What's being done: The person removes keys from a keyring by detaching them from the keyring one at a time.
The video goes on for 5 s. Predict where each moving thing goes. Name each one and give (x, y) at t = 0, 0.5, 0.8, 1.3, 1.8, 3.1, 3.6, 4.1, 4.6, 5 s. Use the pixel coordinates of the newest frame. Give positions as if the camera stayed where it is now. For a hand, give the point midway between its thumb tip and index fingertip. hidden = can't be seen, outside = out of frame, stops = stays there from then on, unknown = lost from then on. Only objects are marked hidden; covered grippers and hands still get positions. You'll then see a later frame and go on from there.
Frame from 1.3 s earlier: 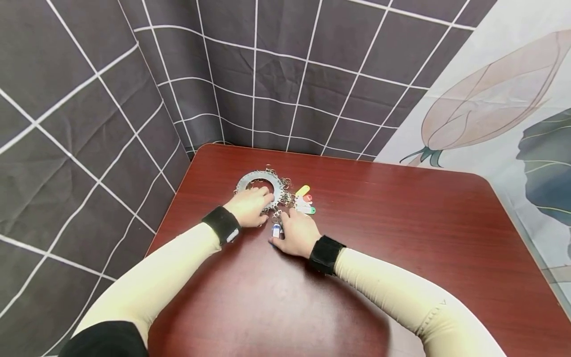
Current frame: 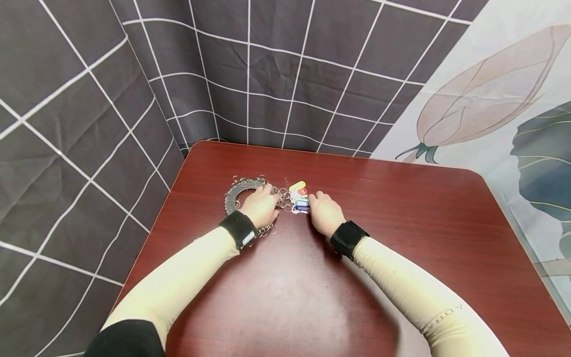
right hand: (315, 206) (300, 211) (301, 213) (297, 212) (297, 211) (294, 205) (293, 203) (295, 203) stops

